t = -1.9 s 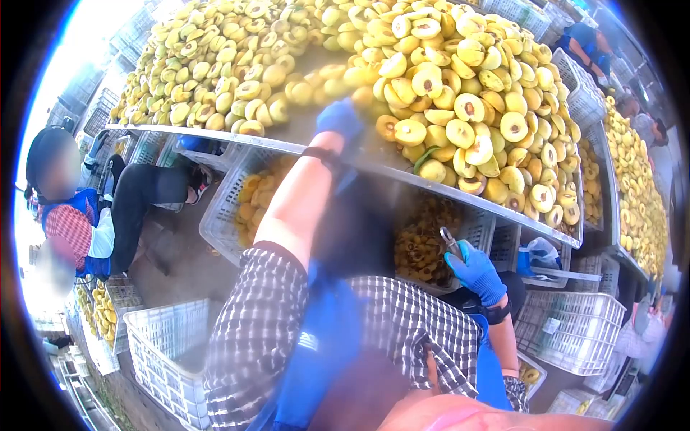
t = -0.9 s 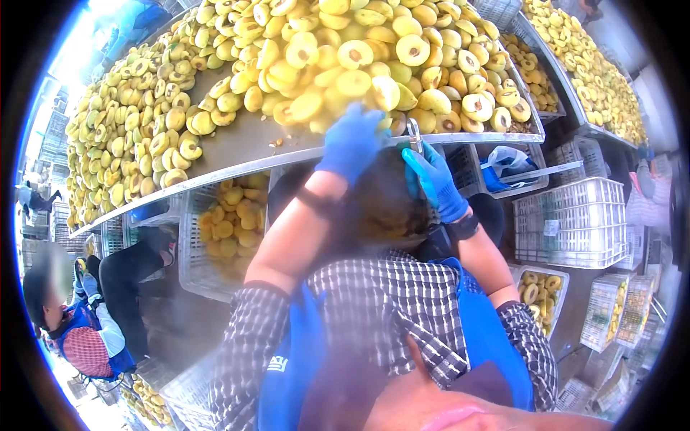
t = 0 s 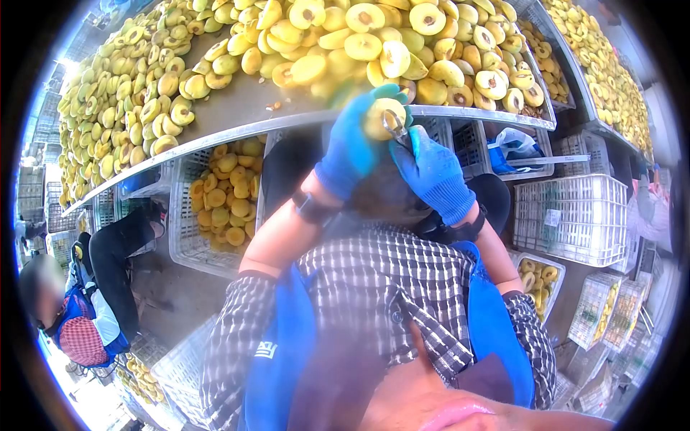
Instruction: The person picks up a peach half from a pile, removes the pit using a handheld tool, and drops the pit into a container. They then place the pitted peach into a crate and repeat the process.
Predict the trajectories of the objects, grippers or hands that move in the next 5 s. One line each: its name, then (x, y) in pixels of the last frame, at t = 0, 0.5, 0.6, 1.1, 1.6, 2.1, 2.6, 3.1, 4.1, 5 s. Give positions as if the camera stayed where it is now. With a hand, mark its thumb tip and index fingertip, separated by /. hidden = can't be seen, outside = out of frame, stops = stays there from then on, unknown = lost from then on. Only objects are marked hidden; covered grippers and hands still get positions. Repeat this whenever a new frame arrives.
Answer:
metal pitting tool: (397, 129) (394, 133) (394, 149) (386, 167) (417, 179) (412, 169) (406, 183) (401, 183) (415, 89) (403, 110)
left hand: (366, 92)/(394, 90) (365, 82)/(398, 95) (366, 82)/(399, 93) (362, 88)/(390, 95) (351, 115)/(352, 97) (194, 69)/(179, 59) (226, 63)/(217, 66) (272, 87)/(257, 64) (414, 109)/(409, 80) (405, 99)/(391, 71)
right hand: (396, 149)/(409, 142) (387, 158)/(383, 153) (403, 159)/(392, 175) (399, 185)/(405, 173) (427, 194)/(433, 179) (418, 183)/(428, 173) (422, 203)/(415, 197) (406, 196)/(410, 185) (404, 112)/(417, 95) (397, 140)/(407, 122)

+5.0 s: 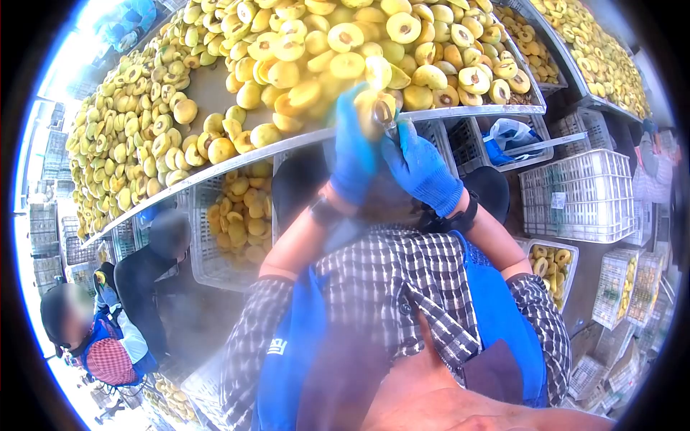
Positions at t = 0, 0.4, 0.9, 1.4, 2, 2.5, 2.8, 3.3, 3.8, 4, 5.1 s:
metal pitting tool: (387, 122) (389, 138) (389, 128) (390, 133) (390, 147) (386, 172) (402, 172) (386, 176) (382, 147) (365, 125) (374, 128)
yellow peach half: (374, 112) (375, 119) (371, 110) (375, 123) (387, 136) (375, 146) (244, 178) hidden hidden hidden hidden
yellow peach half: (265, 135) (265, 135) (265, 135) (265, 135) (265, 135) (265, 135) (265, 135) (276, 125) (290, 113) (332, 121) (349, 114)
left hand: (385, 112)/(370, 88) (361, 104)/(366, 97) (364, 100)/(368, 88) (371, 108)/(378, 98) (384, 122)/(394, 115) (372, 137)/(377, 127) (238, 170)/(233, 162) (285, 128)/(268, 123) (296, 123)/(285, 89) (352, 120)/(327, 90) (346, 104)/(347, 82)
right hand: (385, 150)/(392, 131) (383, 158)/(388, 137) (391, 146)/(393, 126) (389, 146)/(388, 156) (392, 153)/(386, 173) (393, 171)/(385, 194) (410, 183)/(405, 184) (396, 191)/(393, 175) (390, 169)/(387, 151) (372, 151)/(375, 127) (370, 153)/(372, 139)

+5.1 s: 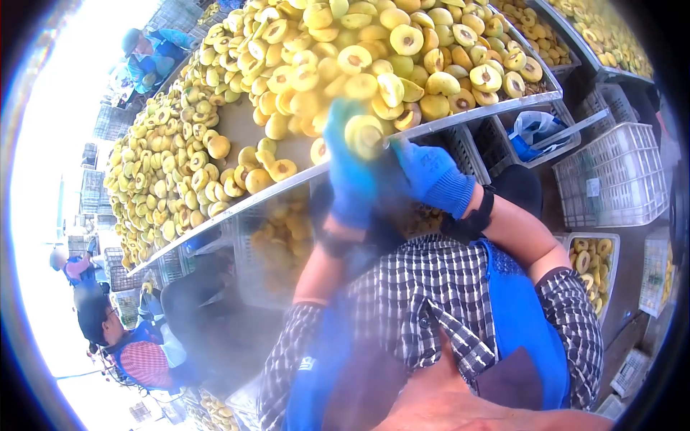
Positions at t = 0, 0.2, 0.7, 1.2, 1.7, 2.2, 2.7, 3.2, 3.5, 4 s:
metal pitting tool: (390, 145) (392, 150) (390, 155) (382, 165) (383, 161) hidden hidden hidden (401, 143) (395, 153)
yellow peach half: (364, 136) (367, 142) (371, 150) (367, 148) (372, 145) (367, 143) (371, 134) (375, 128) (377, 128) (378, 137)
left hand: (358, 127)/(356, 106) (385, 140)/(371, 113) (388, 147)/(370, 122) (379, 148)/(362, 124) (375, 140)/(375, 131) (376, 136)/(365, 126) (381, 123)/(372, 122) (385, 118)/(376, 116) (386, 118)/(382, 112) (378, 125)/(375, 116)
right hand: (390, 170)/(390, 156) (399, 166)/(393, 153) (398, 177)/(397, 165) (387, 187)/(379, 170) (392, 186)/(381, 157) (388, 177)/(379, 163) (386, 171)/(379, 146) (394, 162)/(385, 135) (400, 157)/(392, 142) (387, 171)/(379, 151)

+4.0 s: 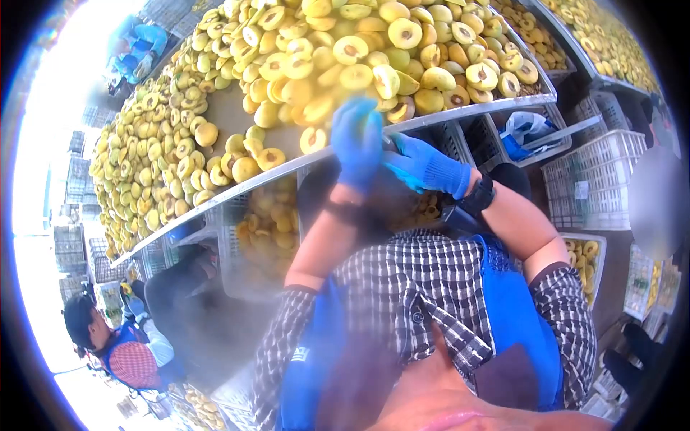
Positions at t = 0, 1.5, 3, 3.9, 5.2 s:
metal pitting tool: (389, 143) (396, 145) (393, 147) (393, 147) (427, 163)
yellow peach half: (372, 127) (394, 128) (387, 128) (386, 124) hidden
left hand: (374, 115)/(371, 105) (386, 100)/(400, 114) (375, 112)/(391, 109) (350, 105)/(379, 101) (324, 103)/(306, 108)
right hand: (381, 160)/(373, 140) (392, 164)/(394, 169) (391, 170)/(392, 160) (394, 169)/(401, 155) (433, 178)/(441, 170)

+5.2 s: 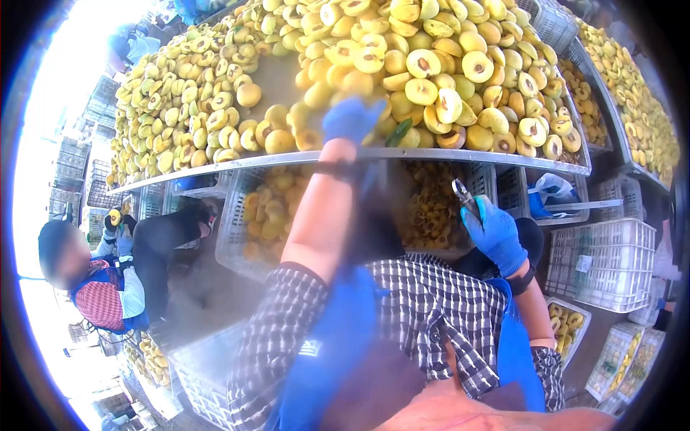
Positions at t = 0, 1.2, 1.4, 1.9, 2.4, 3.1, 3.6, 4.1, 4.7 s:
metal pitting tool: (465, 197) (439, 155) (444, 158) (443, 149) (432, 162) (436, 147) (437, 162) (448, 157) (444, 169)
yellow peach half: hidden (436, 137) (433, 145) (419, 131) (426, 139) (431, 137) (437, 139) (438, 135) (440, 151)
left hand: (384, 105)/(362, 103) (452, 139)/(439, 109) (433, 144)/(441, 122) (437, 136)/(415, 103) (422, 130)/(429, 117) (416, 128)/(425, 114) (429, 129)/(437, 121) (448, 134)/(444, 119) (443, 148)/(446, 140)
right hand: (466, 213)/(475, 208) (440, 186)/(449, 150) (446, 186)/(451, 153) (438, 179)/(451, 148) (430, 188)/(433, 168) (430, 182)/(437, 152) (435, 184)/(431, 167) (444, 168)/(451, 153) (444, 177)/(438, 188)

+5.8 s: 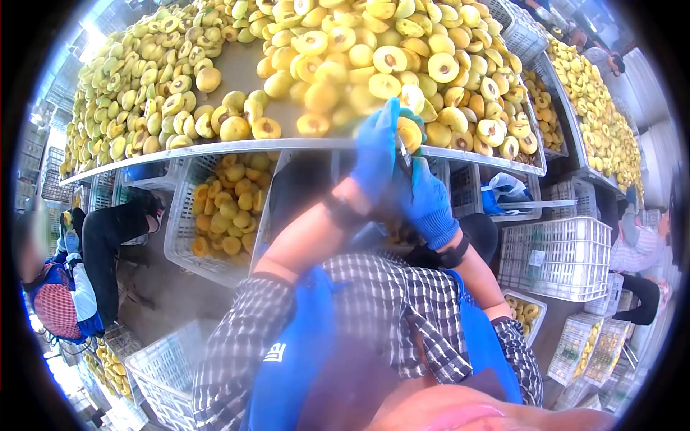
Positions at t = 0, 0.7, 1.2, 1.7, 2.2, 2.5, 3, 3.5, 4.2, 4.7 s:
metal pitting tool: (403, 154) (418, 178) (408, 193) (408, 185) (395, 147) (393, 168) (406, 177) (410, 210) (405, 207) (391, 153)
yellow peach half: (408, 135) (342, 127) hidden hidden hidden hidden hidden hidden hidden hidden
yellow peach half: hidden hidden hidden hidden (381, 136) (388, 153) (406, 162) (310, 131) hidden hidden
yellow peach half: hidden hidden hidden hidden hidden hidden hidden hidden (322, 118) (365, 137)
left hand: (397, 101)/(414, 118) (332, 110)/(340, 99) (241, 126)/(228, 131) (305, 110)/(297, 99) (395, 132)/(391, 110) (405, 153)/(410, 138) (423, 158)/(430, 156) (323, 125)/(319, 116) (330, 130)/(321, 117) (356, 114)/(368, 103)
right hand: (400, 176)/(410, 162) (420, 193)/(422, 174) (413, 206)/(414, 187) (409, 204)/(407, 193) (391, 172)/(403, 156) (392, 190)/(403, 170) (411, 185)/(396, 199) (414, 226)/(406, 212) (413, 221)/(414, 203) (393, 177)/(401, 152)

